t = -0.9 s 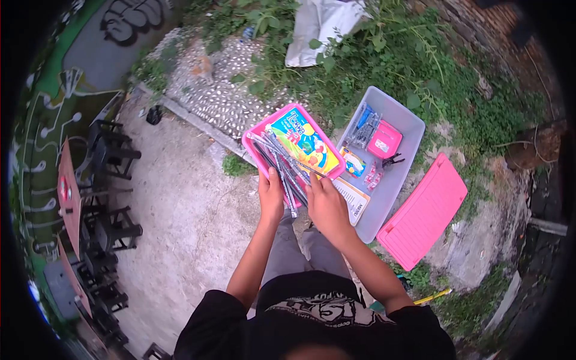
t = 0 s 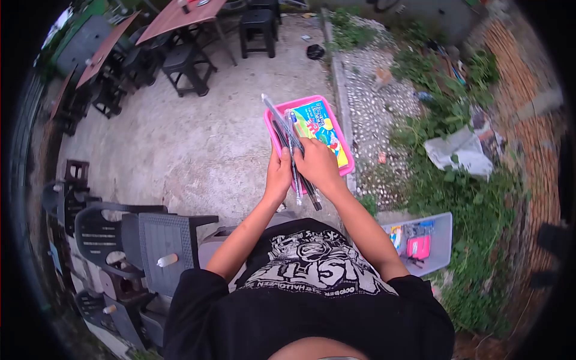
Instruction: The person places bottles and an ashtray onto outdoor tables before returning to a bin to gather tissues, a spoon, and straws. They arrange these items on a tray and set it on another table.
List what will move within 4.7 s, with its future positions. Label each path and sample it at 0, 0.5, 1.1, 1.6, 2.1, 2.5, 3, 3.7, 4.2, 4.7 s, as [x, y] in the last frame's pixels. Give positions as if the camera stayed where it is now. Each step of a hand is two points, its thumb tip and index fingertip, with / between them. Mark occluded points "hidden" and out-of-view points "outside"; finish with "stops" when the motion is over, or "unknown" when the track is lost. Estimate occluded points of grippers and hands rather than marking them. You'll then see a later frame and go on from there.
pink plastic tray: [310, 144] [223, 105] [160, 74] [119, 78] [99, 75] [86, 84] [83, 78] [99, 47] [104, 46] [104, 46]
blue and yellow tissue pack: [320, 131] [225, 88] [160, 65] [118, 71] [98, 71] [86, 80] [84, 74] [101, 45] [106, 45] [105, 45]
bunch of wrapped black straws: [292, 153] [212, 108] [156, 78] [122, 80] [91, 73] [80, 83] [82, 81] [95, 51] [100, 49] [100, 49]
clear plastic spoon: hidden [191, 103] [137, 78] [103, 82] [87, 81] [76, 89] [73, 81] hidden hidden hidden
left hand: [285, 148]/[282, 135] [197, 113]/[195, 108] [143, 79]/[143, 79] [105, 82]/[107, 81] [89, 80]/[90, 79] [77, 88]/[79, 87] [73, 82]/[76, 81] [81, 88]/[83, 92] [83, 98]/[83, 101] [89, 90]/[90, 92]
right hand: [296, 152]/[304, 145] [202, 95]/[210, 95] [150, 69]/[150, 63] [108, 61]/[109, 60] [92, 66]/[91, 65] [82, 76]/[80, 76] [83, 68]/[84, 69] [97, 46]/[98, 47] [102, 46]/[104, 46] [101, 48]/[102, 49]

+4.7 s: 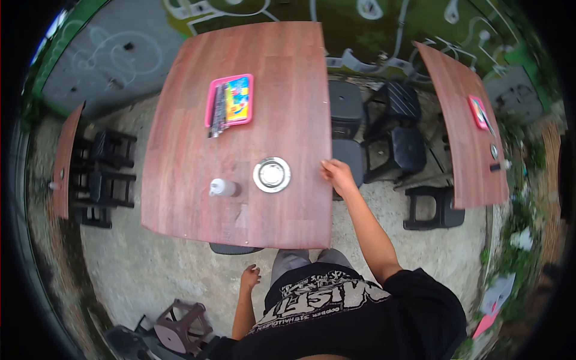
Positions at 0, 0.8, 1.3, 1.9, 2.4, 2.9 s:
left hand: [258, 269]/[255, 265] [369, 282]/[367, 274] [436, 281]/[434, 276] [482, 290]/[481, 286] [492, 288]/[491, 284] [502, 290]/[501, 288]
right hand: [324, 162]/[321, 164] [413, 327]/[411, 325] [418, 331]/[414, 332] [456, 330]/[455, 331] [493, 319]/[491, 318] [503, 311]/[503, 311]

